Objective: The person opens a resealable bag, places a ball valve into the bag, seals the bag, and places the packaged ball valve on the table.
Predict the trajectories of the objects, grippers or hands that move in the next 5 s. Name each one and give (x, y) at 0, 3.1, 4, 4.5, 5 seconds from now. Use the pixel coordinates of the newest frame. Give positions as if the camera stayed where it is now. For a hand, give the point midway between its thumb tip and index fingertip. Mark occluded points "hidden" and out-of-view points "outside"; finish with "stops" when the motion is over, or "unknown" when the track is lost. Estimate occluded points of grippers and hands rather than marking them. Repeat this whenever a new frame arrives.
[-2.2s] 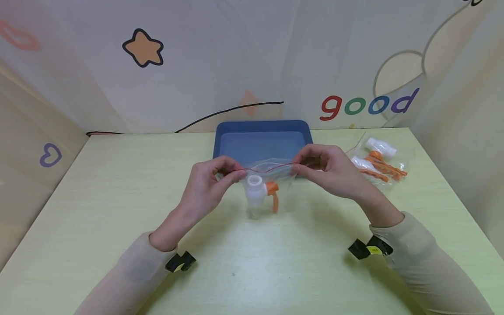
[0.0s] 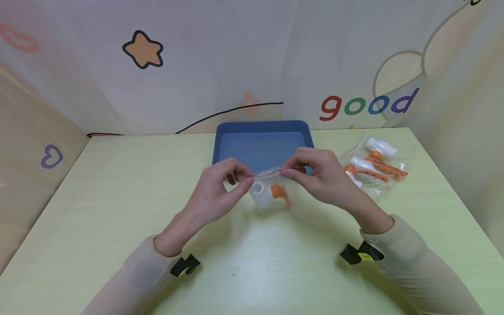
right hand: (283, 174) (281, 175) (271, 180) stops

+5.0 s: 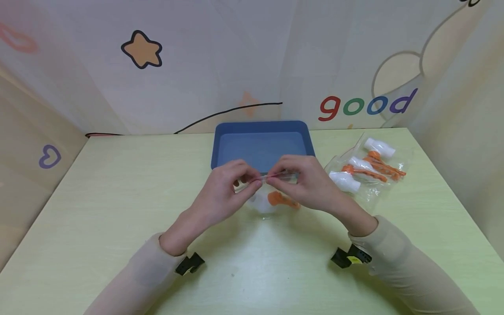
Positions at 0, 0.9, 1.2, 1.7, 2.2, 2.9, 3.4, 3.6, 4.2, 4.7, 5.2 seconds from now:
clear zip bag with white and orange ball valve: (270, 197) (269, 196) (270, 196) (270, 195) (271, 192) (269, 191) (266, 181) (265, 178) (266, 174) (268, 174) (276, 181)
left hand: (263, 182) (256, 184) (254, 188) unknown
right hand: (269, 181) (279, 177) (280, 176) (280, 174) (280, 181) (278, 175) (279, 178) (274, 180) (270, 184) (273, 182) (280, 190)

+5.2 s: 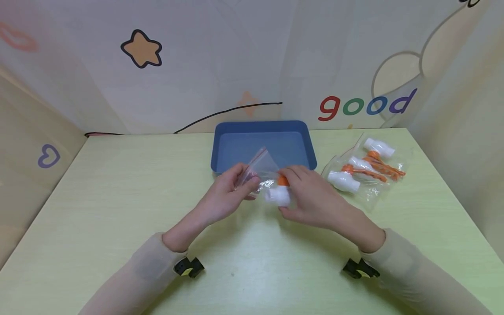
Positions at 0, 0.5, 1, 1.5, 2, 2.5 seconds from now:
clear zip bag with white and orange ball valve: (276, 181) (295, 187) (321, 194) (333, 200) (339, 198) (345, 196)
left hand: (260, 178) (260, 180) (261, 187) (262, 190) (263, 192) (264, 196)
right hand: (280, 190) (300, 196) (326, 206) (338, 211) (343, 204) (348, 195)

